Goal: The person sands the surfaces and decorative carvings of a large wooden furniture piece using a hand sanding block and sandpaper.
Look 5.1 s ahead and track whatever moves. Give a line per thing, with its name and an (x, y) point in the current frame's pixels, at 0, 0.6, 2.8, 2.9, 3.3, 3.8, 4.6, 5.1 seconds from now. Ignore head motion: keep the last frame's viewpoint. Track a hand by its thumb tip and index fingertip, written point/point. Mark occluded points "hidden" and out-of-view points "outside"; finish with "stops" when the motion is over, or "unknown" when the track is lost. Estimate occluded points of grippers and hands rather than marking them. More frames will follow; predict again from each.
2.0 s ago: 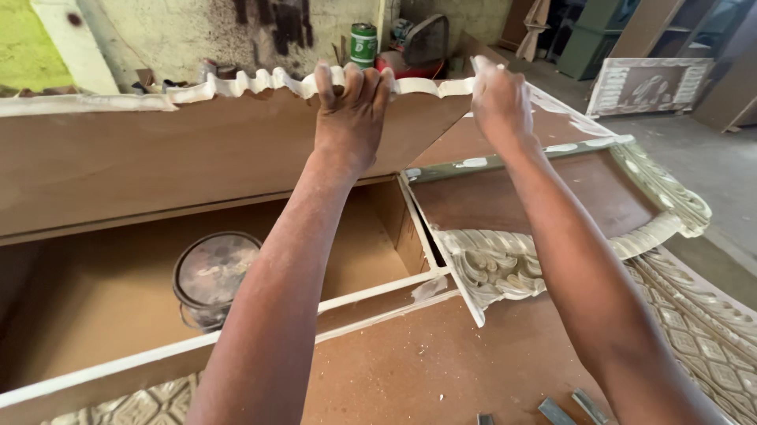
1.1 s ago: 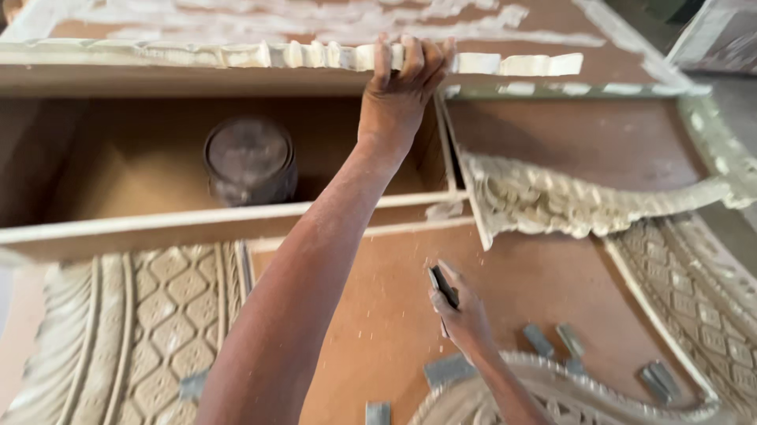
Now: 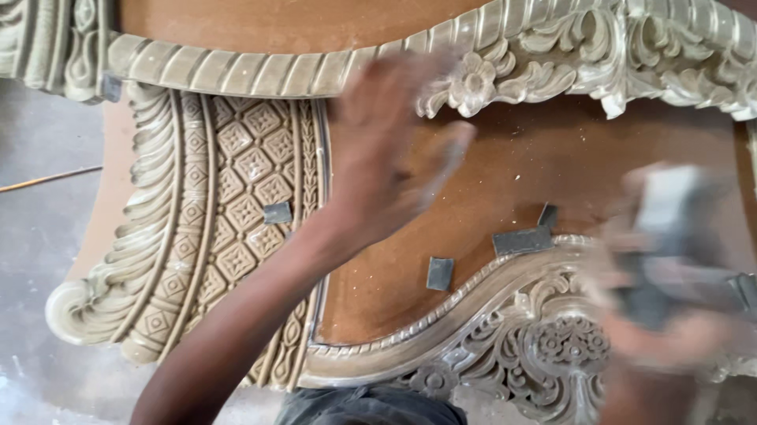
folded grey sandpaper piece: (660, 242) hidden hidden hidden (480, 238) (443, 195) (425, 198) (423, 147)
left hand: (453, 147)/(450, 72) (170, 194)/(79, 115) unknown
right hand: (625, 285)/(605, 224) outside/(690, 364) (606, 286)/(630, 257) (602, 265)/(624, 235) (477, 250)/(476, 233) (441, 203)/(434, 181) (424, 207)/(424, 189) (420, 151)/(421, 139)

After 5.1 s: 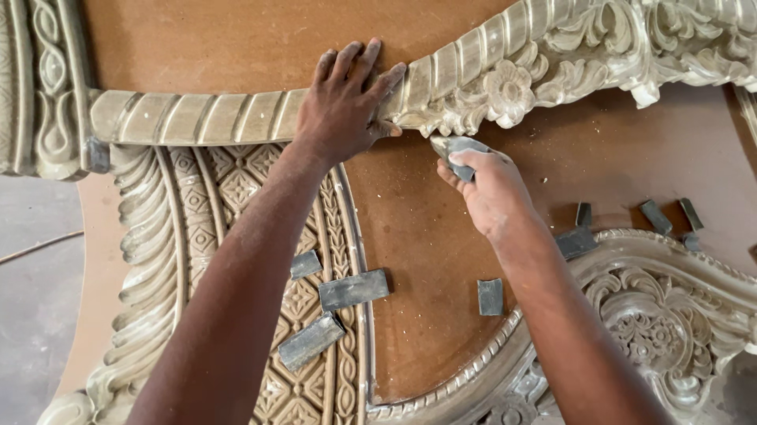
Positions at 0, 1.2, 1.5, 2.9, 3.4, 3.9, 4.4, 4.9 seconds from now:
folded grey sandpaper piece: (460, 153) (454, 148) (456, 143) (448, 194) (473, 166) (455, 146) (449, 146) (443, 148)
left hand: (391, 138)/(400, 64) (395, 132)/(401, 65) (395, 131)/(402, 63) (431, 188)/(432, 187) (441, 167)/(444, 161) (410, 84)/(425, 56) (407, 77)/(421, 53) (405, 81)/(421, 53)
right hand: (458, 159)/(455, 145) (446, 154)/(443, 151) (454, 137)/(447, 140) (446, 204)/(446, 197) (469, 174)/(455, 166) (454, 153)/(446, 152) (456, 154)/(454, 150) (448, 160)/(436, 152)

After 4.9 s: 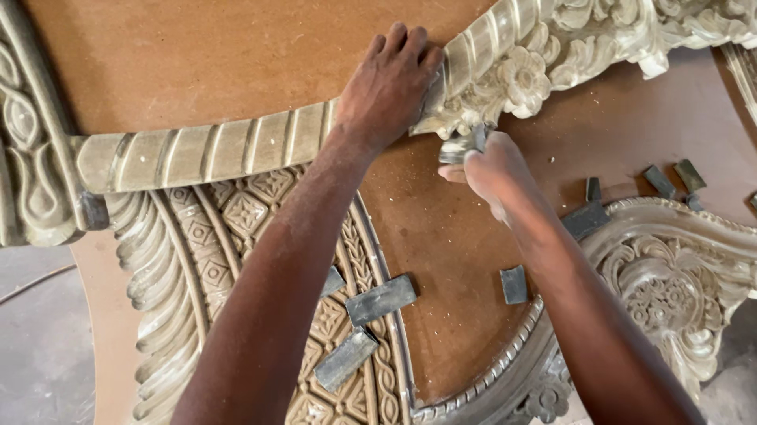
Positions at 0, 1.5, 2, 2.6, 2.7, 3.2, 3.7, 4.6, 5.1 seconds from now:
folded grey sandpaper piece: (465, 146) (470, 146) (488, 157) (488, 162) (525, 182) (494, 161) (468, 124) (518, 193) (479, 197)
left hand: (420, 80)/(435, 49) (427, 78)/(433, 44) (424, 75)/(436, 41) (432, 66)/(427, 50) (428, 67)/(423, 51) (428, 63)/(420, 45) (422, 61)/(407, 40) (470, 177)/(473, 167) (461, 228)/(467, 220)
right hand: (472, 159)/(456, 151) (469, 156)/(464, 151) (467, 177)/(475, 159) (500, 181)/(489, 153) (528, 192)/(523, 143) (538, 175)/(481, 185) (522, 135)/(501, 126) (533, 195)/(513, 186) (521, 239)/(493, 216)

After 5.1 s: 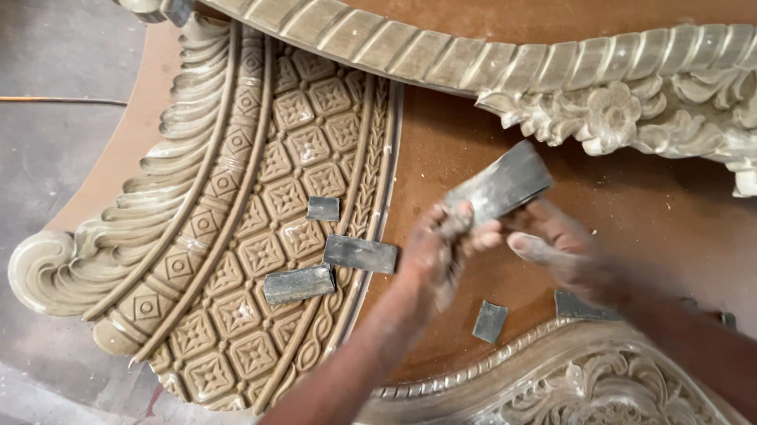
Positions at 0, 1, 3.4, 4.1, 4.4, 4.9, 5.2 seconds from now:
folded grey sandpaper piece: (499, 189) (535, 127) (577, 121) (574, 176) (534, 194) (522, 151) (519, 158)
left hand: (467, 205)/(476, 205) (495, 36)/(478, 8) unknown
right hand: (514, 246)/(500, 219) (560, 152)/(519, 137) (565, 171)/(525, 157) (581, 176)/(575, 141) (535, 204)/(535, 175) (510, 164)/(530, 137) (502, 173)/(529, 149)

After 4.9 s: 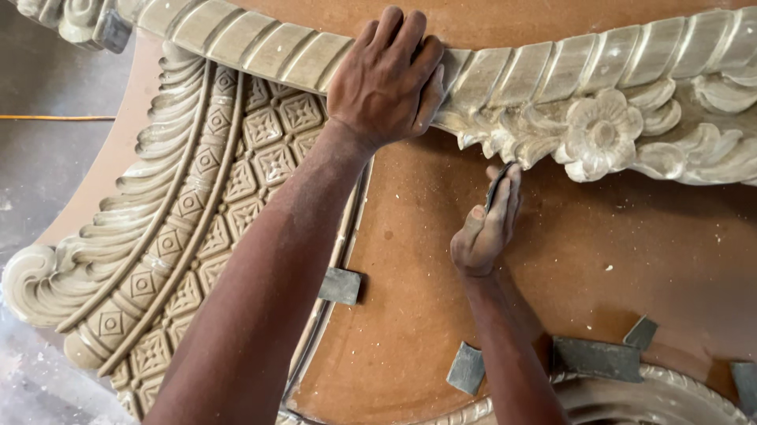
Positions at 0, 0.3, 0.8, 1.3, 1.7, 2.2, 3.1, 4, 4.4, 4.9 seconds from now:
hinged wooden lid with carved floral edge: (444, 26) (444, 26) (444, 26) (444, 26) (444, 26) (442, 4) outside outside outside outside
folded grey sandpaper piece: (498, 188) (496, 197) (496, 179) (493, 180) (486, 190) (498, 172) (476, 199) (474, 184) (505, 190) (519, 174)
right hand: (484, 203)/(507, 172) (476, 213)/(506, 186) (476, 194)/(512, 169) (472, 193)/(521, 163) (472, 196)/(512, 169) (474, 190)/(512, 162) (473, 217)/(489, 184) (477, 174)/(501, 145) (533, 223)/(486, 197) (551, 181)/(519, 149)

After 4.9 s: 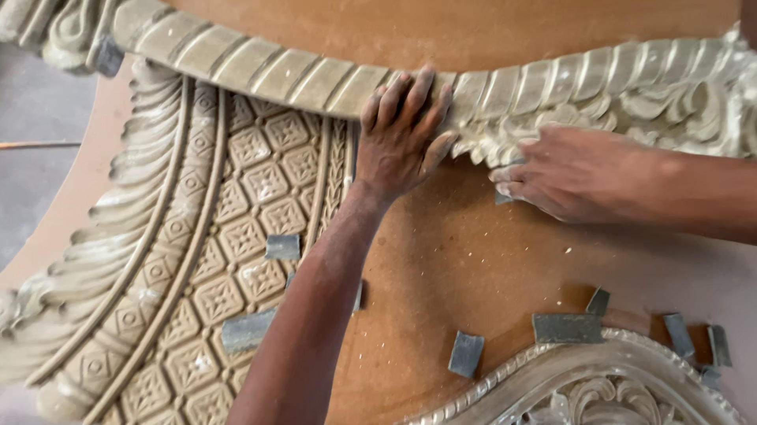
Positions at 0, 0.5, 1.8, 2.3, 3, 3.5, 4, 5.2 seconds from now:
hinged wooden lid with carved floral edge: (420, 41) (414, 51) (445, 57) outside outside outside outside outside
folded grey sandpaper piece: (509, 184) (497, 190) (599, 157) (539, 217) outside outside outside outside
left hand: (449, 135)/(444, 88) (447, 138)/(441, 92) (485, 111)/(461, 87) (496, 115)/(550, 59) outside outside outside outside
right hand: (538, 188)/(505, 165) (543, 199)/(514, 183) (589, 198)/(550, 174) (534, 236)/(549, 199) outside outside outside outside

